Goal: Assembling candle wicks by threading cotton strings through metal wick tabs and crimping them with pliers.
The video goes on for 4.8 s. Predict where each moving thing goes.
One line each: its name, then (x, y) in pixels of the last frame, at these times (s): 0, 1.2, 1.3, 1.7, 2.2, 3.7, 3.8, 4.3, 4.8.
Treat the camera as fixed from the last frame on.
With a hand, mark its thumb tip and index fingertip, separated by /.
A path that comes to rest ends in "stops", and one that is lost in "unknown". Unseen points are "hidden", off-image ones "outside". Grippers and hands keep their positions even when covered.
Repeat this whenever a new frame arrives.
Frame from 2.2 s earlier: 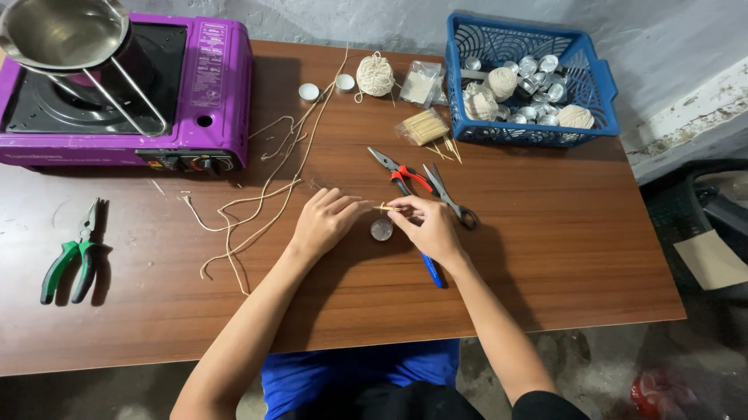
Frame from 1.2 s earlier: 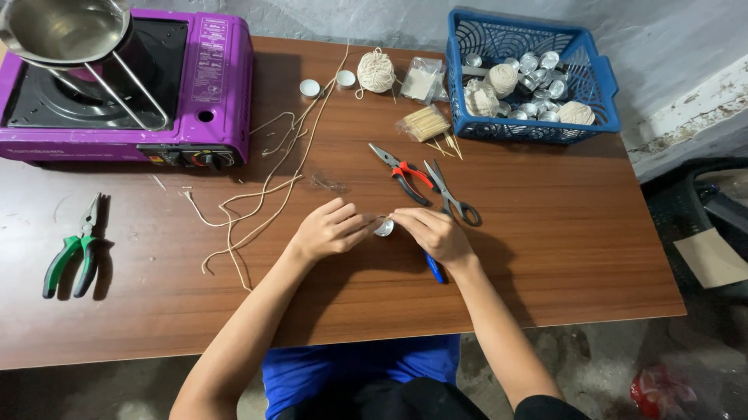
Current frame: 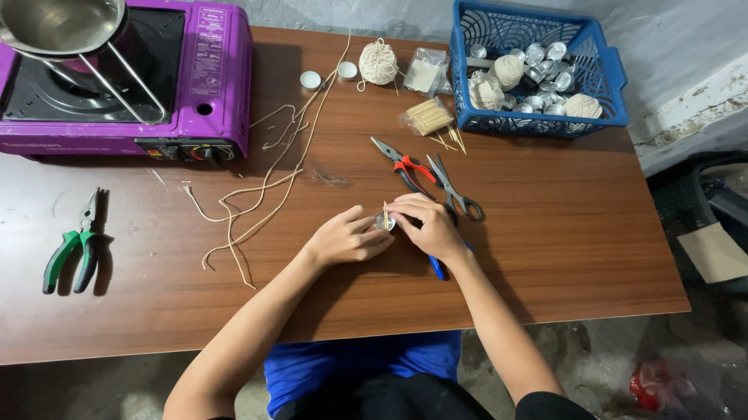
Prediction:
small aluminium tealight cup: (385, 222) (385, 221) (385, 221) (385, 221) (389, 218) (386, 221) (387, 221) (415, 212) (478, 180)
wooden toothpick wick holder: (386, 217) (386, 219) (386, 219) (385, 220) (388, 220) (387, 223) (387, 224) (415, 214) (478, 180)
left hand: (385, 235)/(386, 243) (377, 222)/(358, 214) (373, 232)/(359, 205) (379, 238)/(370, 200) (378, 238)/(372, 199) (379, 235)/(374, 193) stops
right hand: (389, 213)/(385, 211) (400, 215)/(389, 203) (400, 230)/(388, 201) (387, 247)/(381, 200) (387, 244)/(383, 202) (394, 237)/(392, 214) (392, 237)/(392, 214) (419, 226)/(420, 206) (481, 193)/(483, 173)

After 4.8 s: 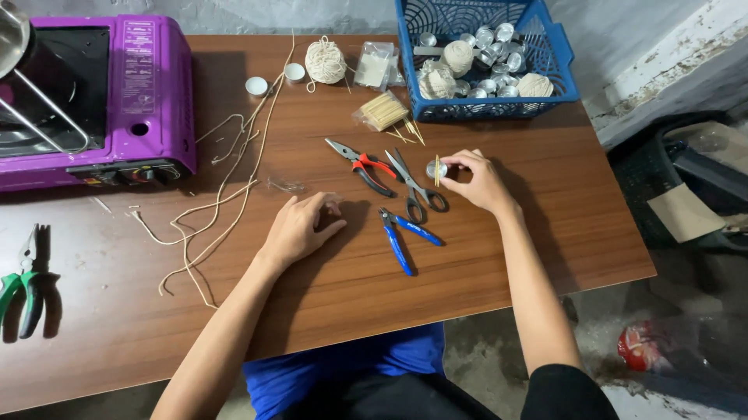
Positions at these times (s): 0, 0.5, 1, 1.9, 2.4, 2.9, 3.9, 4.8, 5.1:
small aluminium tealight cup: (437, 170) (421, 160) stops
wooden toothpick wick holder: (437, 170) (421, 160) stops
red and black long-nose pliers: (360, 161) (360, 161) (360, 161) (351, 160) (331, 170) (320, 169) (326, 172) stops
black-handled scissors: (411, 184) (411, 184) (409, 179) (384, 184) (361, 179) (367, 159) (350, 163) (353, 167) (359, 170)
left hand: (344, 227)/(337, 198) (339, 224)/(337, 198) (384, 255)/(395, 231) (357, 205)/(362, 190) (337, 220)/(331, 208) (326, 220)/(319, 208) (337, 219)/(341, 199) (338, 215)/(346, 195) (337, 216)/(346, 194)
right hand: (442, 183)/(442, 163) (429, 173)/(429, 148) (403, 239)/(418, 196) (390, 225)/(389, 216) (383, 204)/(384, 199) (391, 182)/(391, 183) (391, 266)/(404, 215) (362, 195)/(370, 168) (375, 190)/(382, 161)

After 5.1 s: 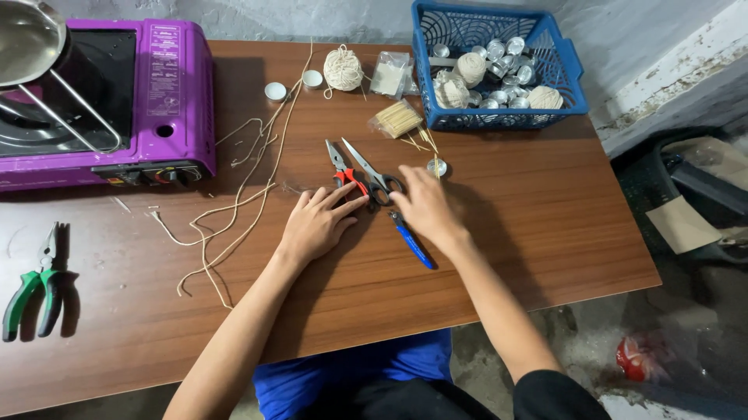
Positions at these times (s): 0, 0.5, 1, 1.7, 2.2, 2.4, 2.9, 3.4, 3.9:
right hand: (391, 196)/(399, 167) (443, 186)/(444, 160) (434, 182)/(431, 160) (428, 192)/(426, 152) (429, 187)/(427, 152) (428, 186)/(426, 151) (428, 187)/(426, 150) (434, 188)/(438, 146) (470, 72)/(463, 68)

